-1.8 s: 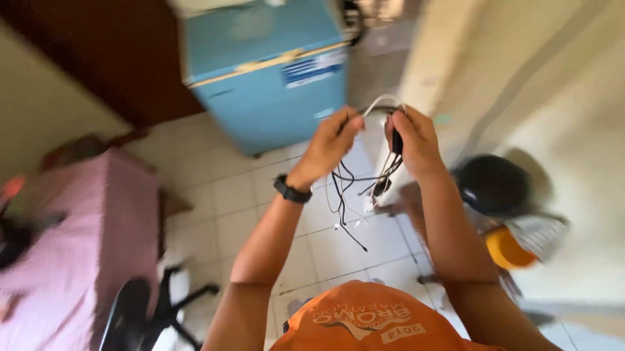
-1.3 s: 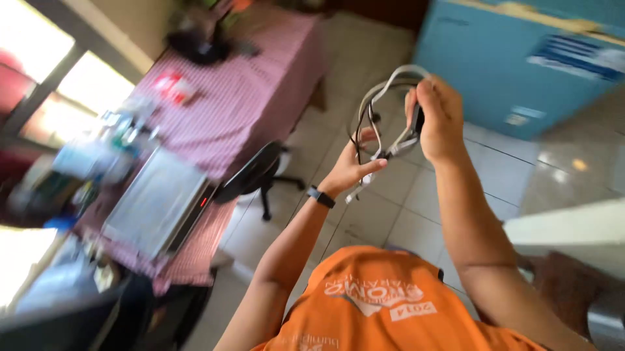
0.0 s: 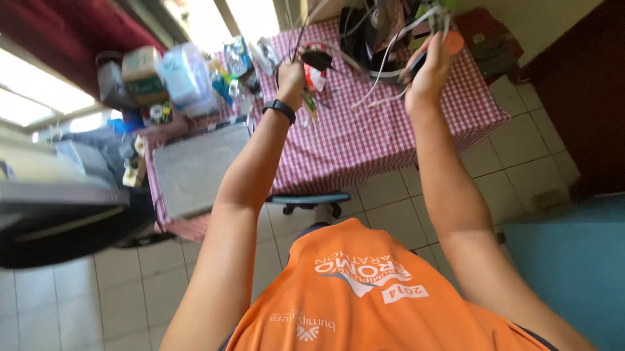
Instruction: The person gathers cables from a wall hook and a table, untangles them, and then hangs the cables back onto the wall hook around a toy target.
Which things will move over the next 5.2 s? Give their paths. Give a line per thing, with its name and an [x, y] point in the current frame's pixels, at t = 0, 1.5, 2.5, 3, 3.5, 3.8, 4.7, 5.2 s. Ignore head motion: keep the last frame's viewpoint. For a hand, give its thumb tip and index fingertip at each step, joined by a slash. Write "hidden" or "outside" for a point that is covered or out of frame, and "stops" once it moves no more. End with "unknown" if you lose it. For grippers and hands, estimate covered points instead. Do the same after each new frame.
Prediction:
black charger with cable: [418, 64] [350, 120] [336, 77] [388, 16] [436, 13] [364, 75] [385, 30] [426, 23]
white charger with cable: hidden [309, 82] [301, 59] stops
tangled black and white cables: [369, 66] [344, 91] [329, 87] [330, 92] [325, 98] [315, 90] [323, 95] [341, 95]
left hand: [300, 57]/[307, 64] [295, 105]/[294, 105] [335, 112]/[324, 91] [360, 113]/[349, 85] [326, 107]/[329, 114] [327, 67]/[326, 76] [336, 109]/[332, 112] [327, 107]/[325, 109]
right hand: [441, 37]/[425, 49] [364, 115]/[369, 105] [330, 90]/[334, 80] [382, 24]/[372, 19] [413, 20]/[411, 17] [353, 80]/[350, 81] [382, 30]/[372, 35] [407, 40]/[413, 38]

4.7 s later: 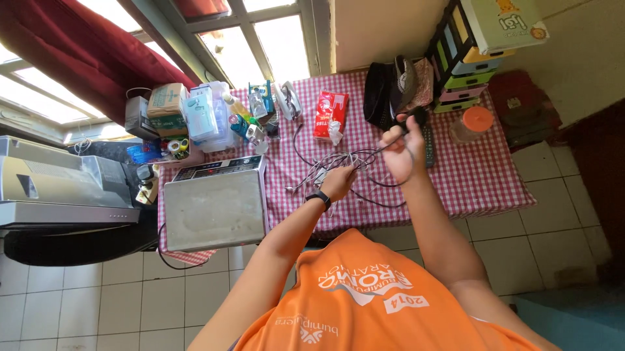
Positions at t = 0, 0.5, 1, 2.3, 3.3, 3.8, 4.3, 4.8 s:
black charger with cable: [416, 117] [460, 123] [358, 153] [367, 105] [386, 104] [425, 101] [399, 104] [404, 108]
tangled black and white cables: [344, 170] [361, 176] [367, 188] stops
left hand: [356, 174]/[352, 175] [347, 169]/[346, 170] [353, 159]/[356, 156] [327, 155]/[315, 137] [361, 138]/[355, 135] [336, 120]/[329, 127] [362, 112]/[365, 111] [370, 138]/[365, 125]
right hand: [413, 117]/[402, 119] [438, 136]/[444, 134] [352, 162]/[356, 141] [354, 119]/[351, 119] [379, 110]/[381, 107] [404, 107]/[406, 101] [385, 107]/[377, 108] [383, 109]/[383, 109]

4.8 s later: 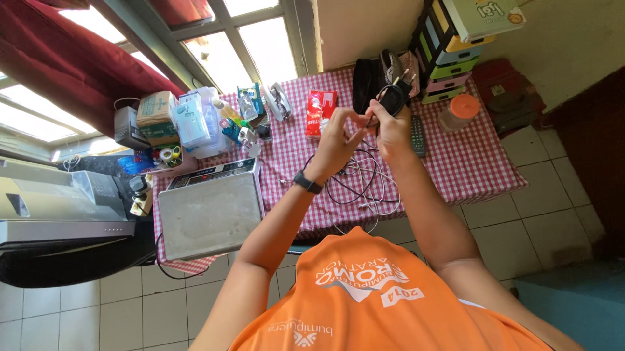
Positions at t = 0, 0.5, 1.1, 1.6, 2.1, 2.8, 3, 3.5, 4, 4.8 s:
black charger with cable: [394, 98] [436, 87] [380, 102] [377, 103] [374, 109] [417, 98] [396, 117] [428, 137] [440, 225] outside
left hand: [363, 129]/[357, 117] [325, 141]/[325, 137] [361, 118]/[353, 113] [344, 91]/[348, 102] [352, 90]/[354, 95] [343, 143]/[343, 142] [349, 133]/[346, 125] [399, 152]/[399, 146] [412, 225]/[415, 222] outside
right hand: [373, 101]/[374, 100] [417, 89]/[422, 89] [366, 114]/[368, 107] [363, 111]/[364, 102] [359, 121]/[359, 112] [403, 104]/[402, 99] [381, 125]/[383, 116] [411, 142]/[417, 135] [421, 223]/[427, 226] outside

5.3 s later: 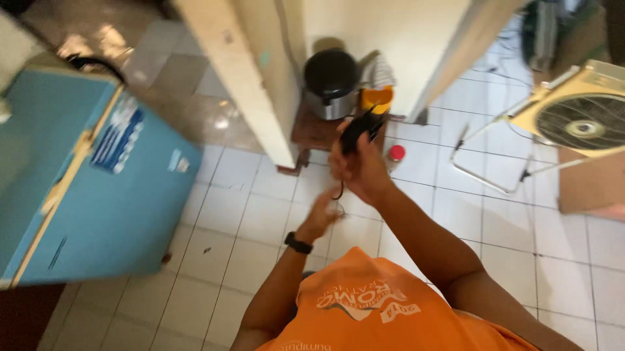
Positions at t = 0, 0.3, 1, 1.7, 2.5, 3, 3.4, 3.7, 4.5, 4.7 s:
black charger with cable: [359, 130] [523, 103] [396, 84] outside outside outside outside outside outside outside
left hand: [337, 190]/[337, 183] [364, 155]/[359, 162] outside outside outside outside outside outside outside outside
right hand: [363, 137]/[341, 138] [542, 90]/[510, 79] [471, 19]/[457, 25] outside outside outside outside outside outside outside

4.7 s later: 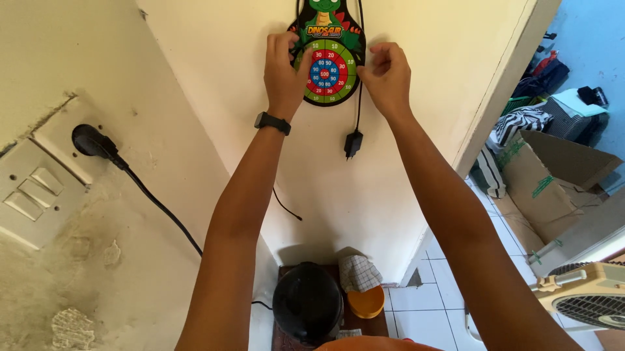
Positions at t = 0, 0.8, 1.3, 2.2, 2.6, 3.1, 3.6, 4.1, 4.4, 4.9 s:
left hand: [310, 48]/[297, 37] [314, 86]/[302, 73] [403, 201]/[401, 200] outside unknown
right hand: [359, 69]/[373, 52] [360, 84]/[376, 66] [400, 206]/[402, 199] outside unknown

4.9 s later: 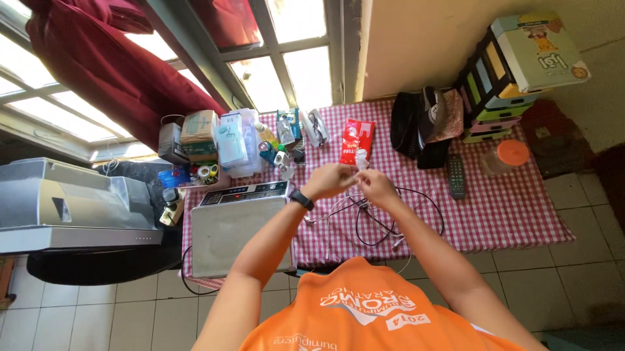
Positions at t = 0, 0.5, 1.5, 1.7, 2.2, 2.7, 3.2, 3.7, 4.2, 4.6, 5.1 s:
white charger with cable: [355, 175] [249, 85] [335, 151] [286, 111] [310, 147] [388, 203] [423, 229] [403, 221] [371, 212] [392, 207] [428, 196]
left hand: [355, 180]/[350, 176] [244, 75]/[253, 82] [343, 130]/[352, 129] [274, 99]/[285, 89] [318, 134]/[323, 139] [409, 197]/[415, 199] [445, 214]/[450, 221] [415, 208]/[416, 211] [377, 188]/[377, 191] [347, 212]/[345, 215] [349, 194]/[345, 202]
right hand: [356, 180]/[356, 177] [383, 139]/[386, 151] [360, 179]/[348, 184] [372, 186]/[368, 196] [399, 183]/[390, 177] [396, 214]/[410, 178] [468, 220]/[486, 234] [419, 217]/[425, 204] [377, 203]/[370, 183] [393, 188]/[392, 183] [433, 173]/[432, 162]

